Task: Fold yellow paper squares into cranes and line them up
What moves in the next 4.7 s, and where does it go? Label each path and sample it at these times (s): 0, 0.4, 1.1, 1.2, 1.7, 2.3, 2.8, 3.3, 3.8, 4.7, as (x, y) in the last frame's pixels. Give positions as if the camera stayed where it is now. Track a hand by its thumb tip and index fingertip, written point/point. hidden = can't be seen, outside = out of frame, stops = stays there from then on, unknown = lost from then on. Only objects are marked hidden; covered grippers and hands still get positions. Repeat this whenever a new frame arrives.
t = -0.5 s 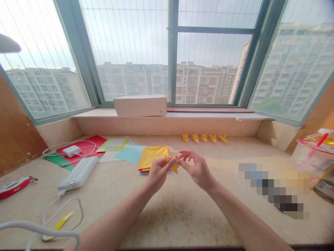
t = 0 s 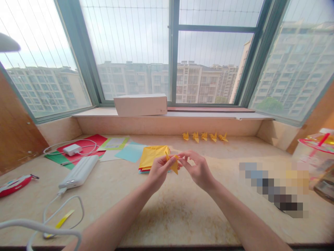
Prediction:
yellow paper crane: (175, 165) (175, 165) (175, 168) (176, 170) (177, 175) (176, 174) (175, 168) (176, 168) (177, 164) (179, 160)
left hand: (177, 158)/(180, 163) (178, 159)/(181, 164) (178, 160)/(182, 165) (179, 162)/(184, 168) (180, 167)/(185, 176) (179, 164)/(185, 172) (181, 163)/(183, 163) (181, 163)/(182, 168) (181, 163)/(174, 154) (181, 161)/(177, 160)
right hand: (180, 160)/(178, 158) (181, 160)/(179, 160) (181, 158)/(179, 158) (181, 157)/(180, 157) (183, 157)/(181, 155) (180, 160)/(178, 163) (179, 159)/(178, 162) (179, 160)/(177, 163) (180, 158)/(179, 160) (181, 156)/(180, 151)

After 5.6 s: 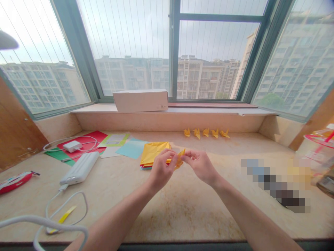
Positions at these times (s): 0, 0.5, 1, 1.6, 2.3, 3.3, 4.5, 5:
yellow paper crane: (179, 159) (178, 160) (179, 159) (180, 161) (173, 147) (175, 152) (172, 156) (171, 154)
left hand: (180, 156)/(180, 161) (179, 156)/(180, 160) (179, 156)/(179, 160) (182, 159)/(181, 162) (173, 148)/(168, 138) (182, 158)/(179, 152) (182, 158)/(180, 155) (181, 156)/(180, 156)
right hand: (180, 157)/(178, 160) (181, 157)/(179, 159) (181, 157)/(181, 160) (182, 155)/(181, 155) (184, 157)/(182, 156) (183, 156)/(182, 153) (182, 159)/(180, 158) (182, 158)/(180, 157)

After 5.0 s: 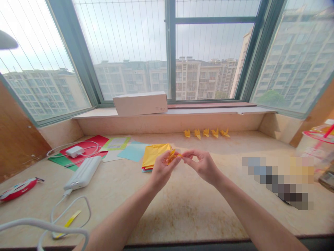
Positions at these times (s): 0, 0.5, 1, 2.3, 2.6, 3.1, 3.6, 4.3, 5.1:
yellow paper crane: (172, 155) (169, 153) (177, 154) (181, 161) (178, 159) (184, 150) (187, 148) (181, 145) (179, 156)
left hand: (182, 157)/(181, 157) (180, 155)/(179, 159) (179, 154)/(180, 150) (179, 156)/(178, 155) (179, 156)/(176, 156) (175, 152)/(174, 152) (175, 152)/(174, 151) (177, 153)/(174, 153) (176, 156)/(175, 153)
right hand: (183, 159)/(181, 158) (184, 156)/(181, 157) (186, 153)/(184, 157) (182, 157)/(177, 153) (184, 154)/(181, 154) (193, 144)/(192, 148) (196, 143)/(195, 146) (191, 147)/(192, 145) (181, 157)/(180, 154)

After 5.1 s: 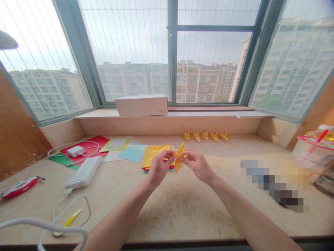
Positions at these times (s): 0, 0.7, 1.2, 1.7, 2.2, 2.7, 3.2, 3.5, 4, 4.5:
yellow paper crane: (178, 158) (181, 159) (183, 152) (181, 159) (185, 159) (187, 158) (187, 158) (188, 157) (188, 158) (184, 157)
left hand: (175, 157)/(175, 155) (177, 161)/(179, 160) (176, 153)/(174, 160) (182, 162)/(178, 169) (185, 169)/(182, 171) (186, 167)/(182, 171) (187, 169)/(184, 174) (186, 168)/(183, 174) (186, 166)/(184, 170) (181, 163)/(182, 164)
right hand: (181, 159)/(180, 156) (183, 158)/(180, 158) (184, 153)/(183, 152) (186, 151)/(186, 151) (191, 150)/(192, 146) (191, 152)/(191, 148) (191, 151)/(192, 147) (192, 149)/(192, 146) (189, 151)/(190, 148) (190, 149)/(190, 149)

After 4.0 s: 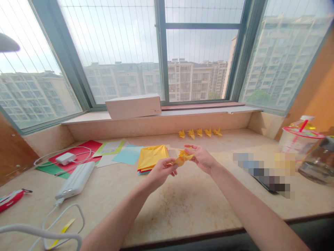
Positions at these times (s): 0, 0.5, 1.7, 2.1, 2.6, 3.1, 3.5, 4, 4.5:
yellow paper crane: (183, 157) (179, 156) (177, 154) (176, 160) (177, 160) (203, 139) (225, 139) stops
left hand: (181, 165)/(180, 169) (177, 162)/(177, 163) (178, 159)/(180, 164) (172, 155)/(171, 155) (169, 156)/(170, 157) (164, 155)/(164, 163) (167, 157)/(166, 164) stops
right hand: (184, 149)/(184, 147) (184, 148)/(184, 148) (181, 151)/(180, 152) (179, 156)/(177, 157) (179, 156)/(178, 156) (206, 137)/(205, 135) (229, 138)/(227, 137) stops

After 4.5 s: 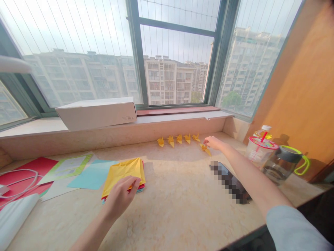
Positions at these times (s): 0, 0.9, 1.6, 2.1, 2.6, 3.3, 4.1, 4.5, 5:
yellow paper square: (123, 176) (123, 176) (127, 177) (136, 177) (149, 171) (156, 178) (149, 177) (153, 167) (146, 179)
left hand: (139, 181)/(139, 187) (137, 179)/(137, 184) (139, 188)/(136, 192) (143, 185)/(144, 192) (138, 180)/(140, 171) (138, 185)/(143, 180) (140, 181)/(138, 170) (138, 177)/(142, 175) (140, 179)/(143, 174)
right hand: (207, 145)/(204, 145) (207, 143)/(204, 141) (158, 174)/(154, 171) (154, 175)/(158, 188) (159, 171)/(158, 172) (162, 173)/(165, 167) (158, 171)/(158, 161) (164, 172)/(160, 167) (151, 190)/(147, 188)

